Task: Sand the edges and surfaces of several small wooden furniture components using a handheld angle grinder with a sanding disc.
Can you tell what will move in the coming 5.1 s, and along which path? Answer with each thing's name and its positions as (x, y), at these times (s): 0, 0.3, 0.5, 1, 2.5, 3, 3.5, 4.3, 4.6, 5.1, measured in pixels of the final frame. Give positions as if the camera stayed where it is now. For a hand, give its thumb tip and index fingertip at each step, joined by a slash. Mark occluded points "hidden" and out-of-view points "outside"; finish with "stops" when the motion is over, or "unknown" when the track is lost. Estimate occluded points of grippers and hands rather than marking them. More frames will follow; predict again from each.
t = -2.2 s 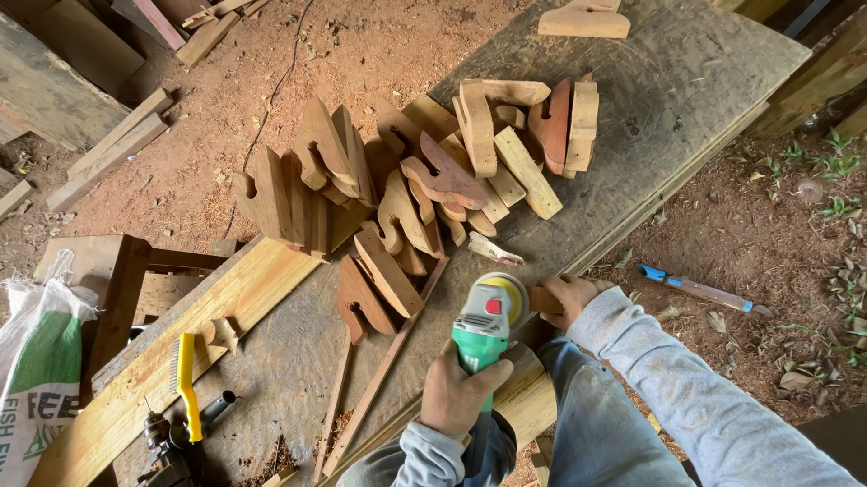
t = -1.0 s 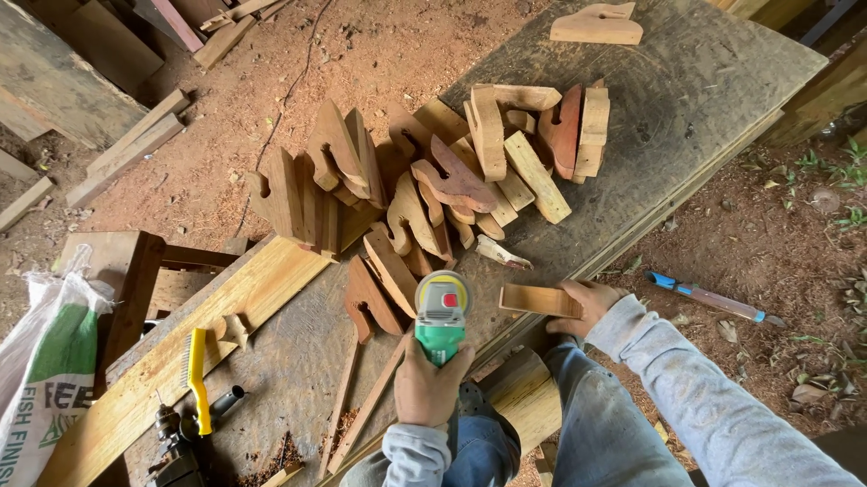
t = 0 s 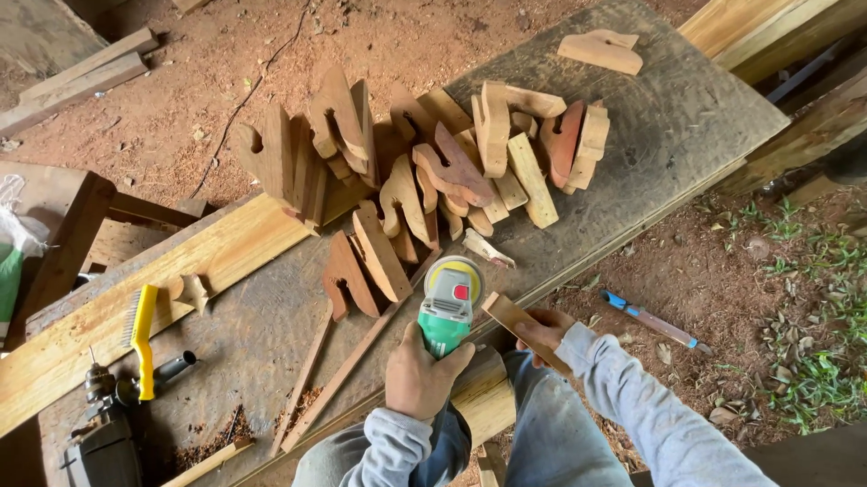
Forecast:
green angle grinder: (446, 313) (462, 314) (469, 317) (452, 311) (452, 311) (470, 311) (452, 315) (503, 327) (477, 317) (492, 317)
notched wooden furniture piece: (526, 331) (531, 324) (533, 328) (526, 324) (528, 322) (532, 322) (551, 290) (554, 274) (556, 271) (553, 278)
left hand: (467, 349)/(439, 343) (479, 352)/(447, 341) (483, 353)/(452, 342) (474, 347)/(443, 344) (474, 347)/(441, 345) (486, 348)/(455, 344) (475, 349)/(468, 331) (520, 375)/(508, 341) (499, 359)/(485, 332) (515, 362)/(500, 328)
right hand: (522, 325)/(513, 320) (519, 320)/(518, 324) (516, 321)/(512, 321) (519, 323)/(515, 326) (520, 323)/(518, 328) (515, 322)/(522, 331) (548, 322)/(556, 272) (545, 315)/(554, 259) stops

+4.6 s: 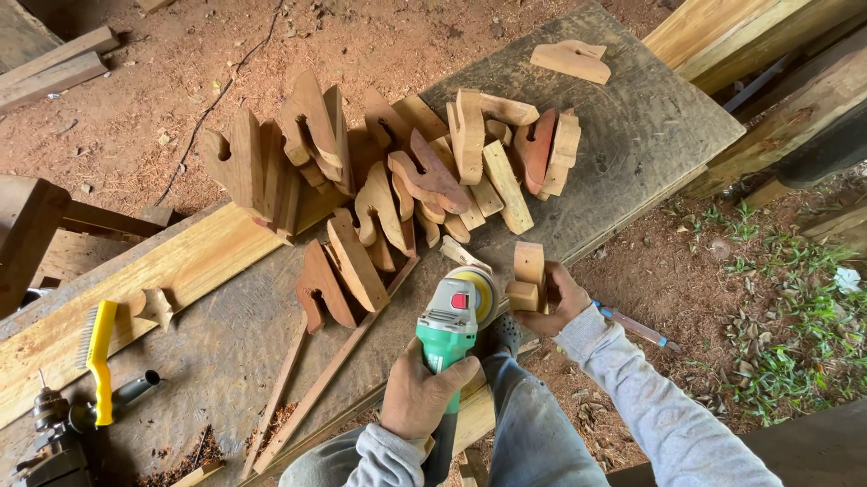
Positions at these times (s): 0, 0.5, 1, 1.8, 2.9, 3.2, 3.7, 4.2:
green angle grinder: (450, 325) (464, 325) (478, 335) (485, 341) (479, 347) (473, 342) (484, 346) (476, 335)
left hand: (472, 367)/(458, 340) (488, 370)/(473, 336) (496, 383)/(486, 347) (503, 392)/(492, 355) (501, 398)/(486, 362) (495, 396)/(481, 361) (502, 399)/(485, 371) (496, 388)/(480, 354)
right hand: (517, 321)/(530, 268) (514, 324)/(526, 271) (528, 309)/(538, 251) (524, 302)/(533, 248) (530, 278)/(522, 258) (532, 276)/(522, 260) (532, 276)/(522, 262) (524, 287)/(525, 254)

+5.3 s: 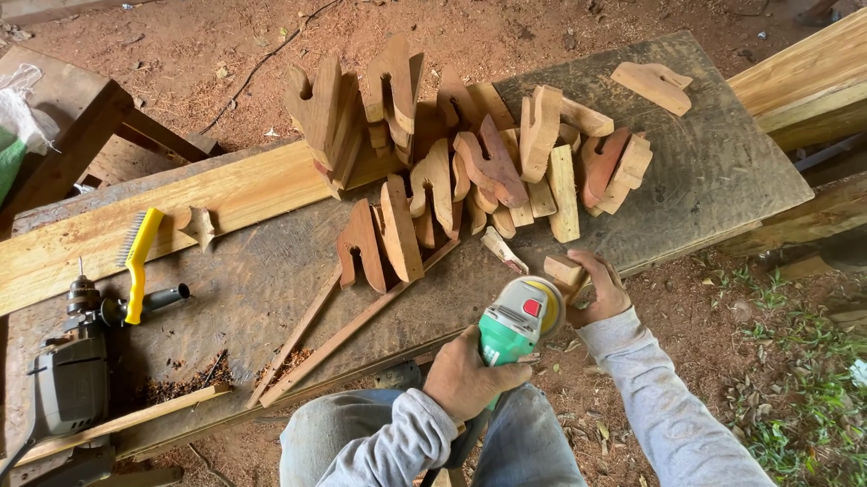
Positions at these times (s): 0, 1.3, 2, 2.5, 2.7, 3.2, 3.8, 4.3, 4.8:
green angle grinder: (513, 323) (478, 303) (477, 302) (501, 310) (469, 300) (479, 305) (483, 304) (488, 311) (454, 300)
notched wooden furniture piece: (568, 277) (566, 283) (567, 280) (567, 278) (568, 279) (538, 330) (536, 330) (546, 312) (554, 298)
left hand: (521, 376)/(507, 342) (498, 350)/(478, 326) (495, 348)/(479, 324) (516, 356)/(498, 324) (488, 343)/(471, 324) (496, 351)/(476, 327) (498, 352)/(475, 325) (504, 359)/(491, 331) (475, 344)/(463, 321)
right hand: (553, 302)/(572, 255) (550, 308)/(577, 263) (549, 312)/(575, 262) (548, 315)/(572, 264) (547, 323)/(569, 275) (537, 337)/(542, 313) (531, 344)/(541, 315) (532, 340)/(553, 298) (544, 336)/(560, 282)

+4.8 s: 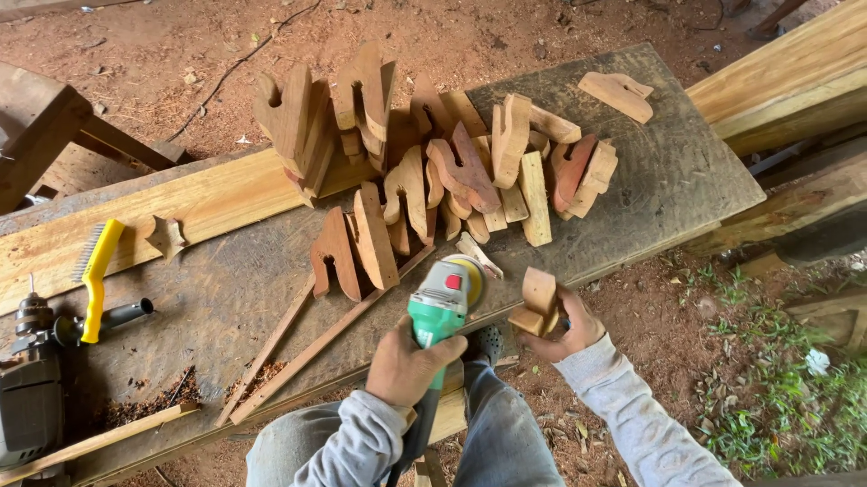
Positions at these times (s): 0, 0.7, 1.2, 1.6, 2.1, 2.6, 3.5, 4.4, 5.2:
green angle grinder: (439, 306) (438, 301) (461, 311) (467, 316) (469, 315) (468, 312) (465, 310) (460, 301) (447, 302)
notched wooden furniture piece: (536, 302) (527, 328) (513, 301) (509, 303) (506, 300) (506, 300) (503, 296) (499, 293) (512, 295)
left hand: (461, 350)/(448, 326) (457, 339)/(446, 325) (480, 352)/(443, 338) (486, 355)/(449, 339) (488, 353)/(450, 338) (484, 351)/(446, 337) (486, 346)/(444, 334) (483, 334)/(443, 328) (468, 339)/(431, 329)
right hand: (527, 339)/(543, 286) (535, 338)/(530, 307) (513, 338)/(531, 300) (508, 339)/(526, 319) (507, 335)/(527, 320) (505, 337)/(528, 323) (499, 334)/(523, 322) (485, 339)/(511, 323) (520, 269)/(511, 267)

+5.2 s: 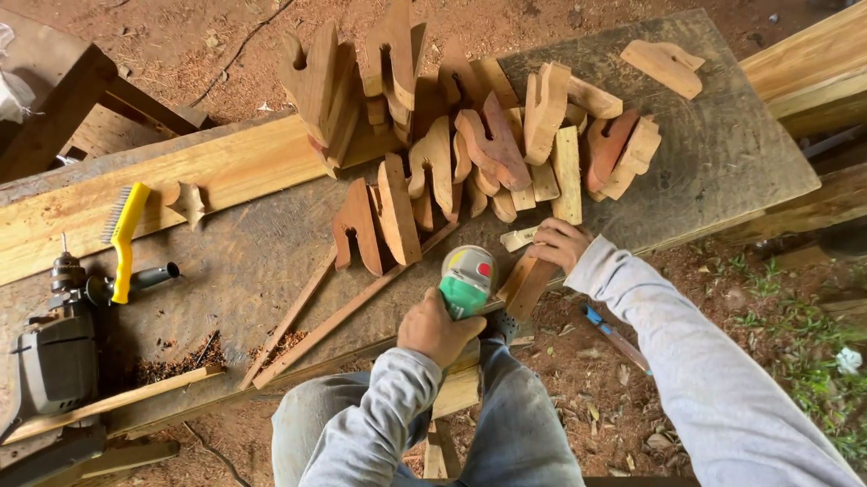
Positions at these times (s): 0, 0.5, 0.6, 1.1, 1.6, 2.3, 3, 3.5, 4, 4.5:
green angle grinder: (465, 284) (483, 291) (485, 292) (487, 295) (486, 296) (481, 313) (420, 266) (422, 267) (461, 286) (471, 285)
notched wooden furniture piece: (530, 279) (526, 282) (525, 282) (525, 281) (523, 277) (524, 279) (530, 274) (540, 280) (519, 297) (513, 298)
left hand: (485, 322)/(447, 311) (494, 332)/(460, 316) (495, 334)/(461, 318) (494, 335)/(461, 320) (493, 339)/(461, 321) (476, 352)/(455, 330) (452, 298)/(418, 300) (454, 296)/(424, 300) (479, 324)/(443, 313) (487, 323)/(452, 310)
right hand: (540, 252)/(531, 249) (530, 251)/(519, 250) (528, 250)/(518, 250) (529, 249)/(518, 250) (530, 248)/(518, 248) (544, 251)/(521, 249) (551, 246)/(535, 243) (565, 295)/(541, 298) (531, 314)/(529, 318) (524, 314)/(520, 315)

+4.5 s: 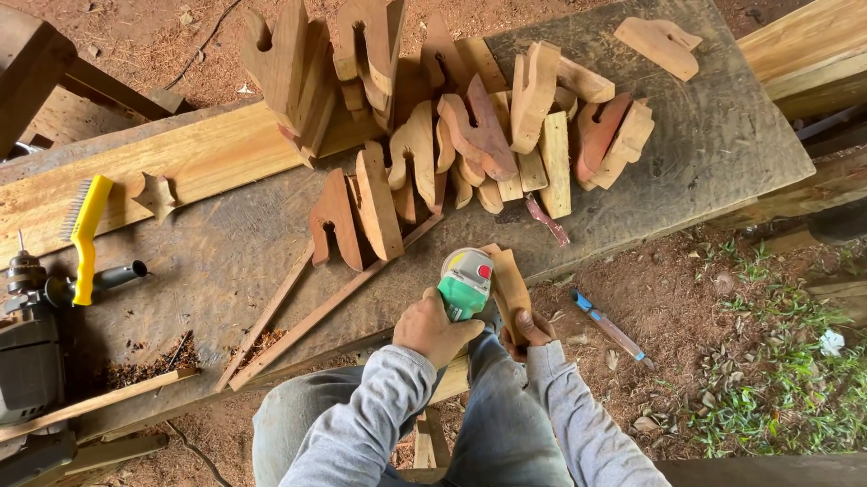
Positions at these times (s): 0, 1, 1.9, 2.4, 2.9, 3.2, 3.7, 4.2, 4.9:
green angle grinder: (465, 285) (463, 281) (464, 272) (443, 271) (460, 275) (470, 281) (471, 282) (475, 286) (477, 292)
notched wooden furniture piece: (509, 294) (491, 298) (494, 301) (520, 270) (510, 262) (510, 265) (511, 267) (516, 258) (513, 256)
left hand: (481, 326)/(444, 312) (480, 320)/(442, 316) (481, 308)/(442, 301) (468, 306)/(426, 302) (482, 314)/(441, 306) (487, 323)/(448, 309) (486, 325)/(448, 308) (488, 331)/(451, 311) (490, 335)/(452, 317)
right hand: (521, 311)/(516, 311) (489, 324)/(476, 320) (495, 326)/(486, 324) (556, 241)/(555, 230) (516, 231)/(517, 214) stops

